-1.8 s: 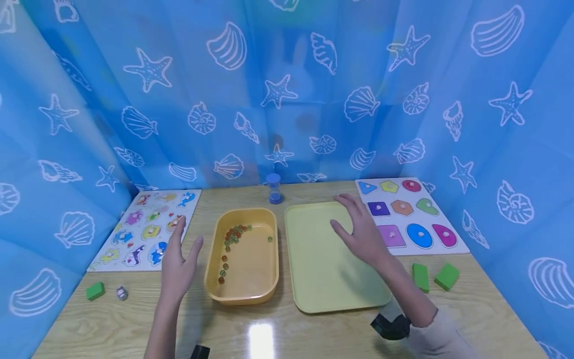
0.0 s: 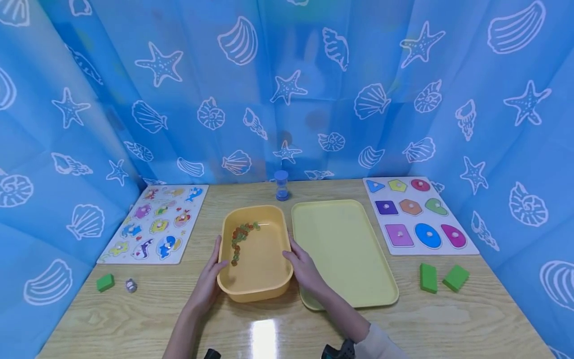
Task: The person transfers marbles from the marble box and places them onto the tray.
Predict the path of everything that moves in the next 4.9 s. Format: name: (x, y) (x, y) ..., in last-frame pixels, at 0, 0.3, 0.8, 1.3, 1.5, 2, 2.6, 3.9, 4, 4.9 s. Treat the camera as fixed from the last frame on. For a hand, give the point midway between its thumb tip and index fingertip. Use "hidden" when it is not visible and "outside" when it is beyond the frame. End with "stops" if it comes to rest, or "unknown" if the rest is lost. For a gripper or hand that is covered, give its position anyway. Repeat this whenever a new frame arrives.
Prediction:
red glass marble: hidden hidden hidden hidden hidden (235, 247) (235, 250) hidden hidden (272, 242)
right hand: (291, 239) (293, 240) (292, 240) (290, 234) (278, 224) (242, 239) (242, 246) (304, 209) (291, 207) (243, 239)

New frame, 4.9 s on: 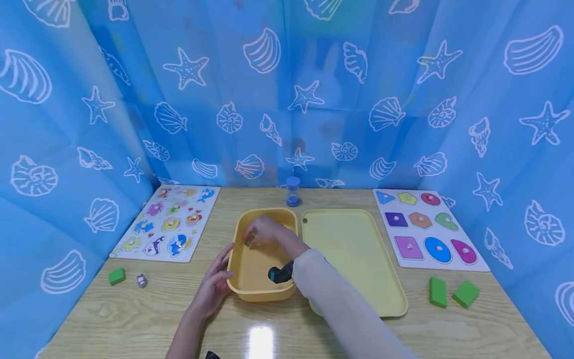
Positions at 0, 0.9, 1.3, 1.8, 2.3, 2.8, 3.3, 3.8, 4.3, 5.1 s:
green glass marble: (247, 243) (327, 224) (323, 226) (318, 230) (311, 234) stops
green glass marble: hidden hidden hidden hidden hidden (254, 235) (309, 213) (331, 223) (311, 236) (311, 236)
right hand: (254, 241) (327, 223) (325, 222) (262, 224) (259, 236) (258, 234) (307, 217) (330, 226) (304, 216) (256, 243)

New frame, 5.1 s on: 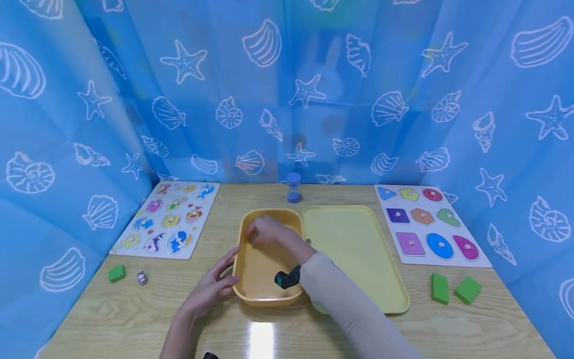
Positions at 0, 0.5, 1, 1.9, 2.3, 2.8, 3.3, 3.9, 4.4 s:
green glass marble: (249, 240) (267, 220) (336, 231) (312, 270) stops
green glass marble: hidden hidden hidden hidden (256, 231) (325, 223) (319, 242) (311, 265) (311, 265)
green glass marble: hidden hidden hidden hidden (252, 238) (252, 238) (252, 238) (252, 236) (268, 226)
right hand: (257, 240) (273, 219) (336, 228) (260, 233) (263, 230) (326, 222) (327, 217) (259, 232) (274, 224)

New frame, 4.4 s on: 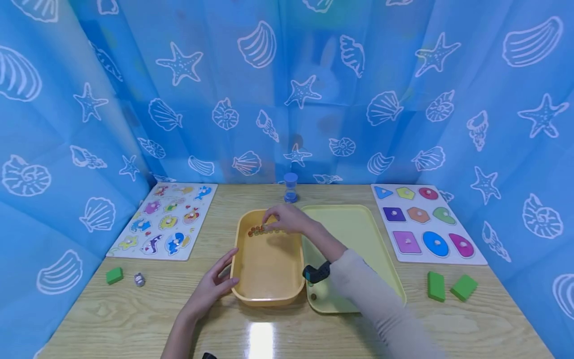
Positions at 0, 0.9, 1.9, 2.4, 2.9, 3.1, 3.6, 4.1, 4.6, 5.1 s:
green glass marble: (264, 226) (392, 276) stops
green glass marble: hidden hidden (256, 233) (293, 211) (337, 228) (330, 236) (309, 260) stops
red glass marble: hidden hidden hidden hidden (249, 248) (249, 248) (249, 248) (247, 262) (296, 223) (345, 232)
right hand: (271, 224) (337, 218) (261, 232) (297, 210) (337, 225) (324, 218) (253, 245) (252, 258) (299, 222) (345, 230)

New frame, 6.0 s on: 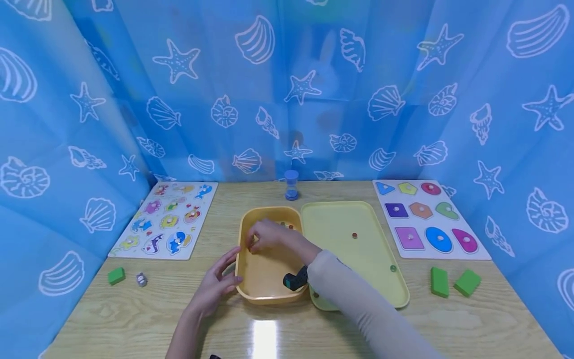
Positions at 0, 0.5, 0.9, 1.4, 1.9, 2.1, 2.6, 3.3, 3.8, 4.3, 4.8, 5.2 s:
red glass marble: (250, 249) (278, 220) (335, 221) (391, 262) stops
green glass marble: hidden hidden hidden hidden hidden (246, 241) (297, 217) (339, 230) (377, 242) stops
green glass marble: hidden hidden hidden hidden hidden hidden hidden hidden hidden (253, 235) (329, 221) (339, 217)
right hand: (255, 246) (282, 219) (334, 218) (287, 214) (258, 240) (259, 242) (304, 216) (310, 212) (259, 238) (263, 232) (330, 219) (331, 214)

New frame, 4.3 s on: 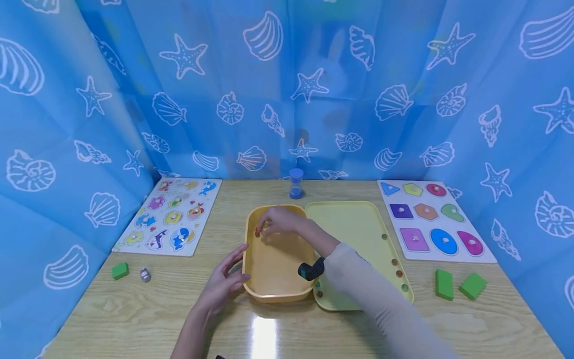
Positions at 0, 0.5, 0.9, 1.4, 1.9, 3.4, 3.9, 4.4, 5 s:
green glass marble: (260, 233) (335, 221) (346, 218) (363, 213) (363, 213) (363, 213) (363, 213) hidden hidden
red glass marble: hidden (258, 235) (258, 235) (258, 235) (259, 235) (356, 238) (356, 238) hidden hidden
green glass marble: hidden hidden hidden hidden hidden (259, 231) (263, 226) (335, 219) hidden
right hand: (267, 231) (335, 219) (336, 214) (268, 226) (265, 235) (267, 225) (271, 223) (337, 217) (315, 212)

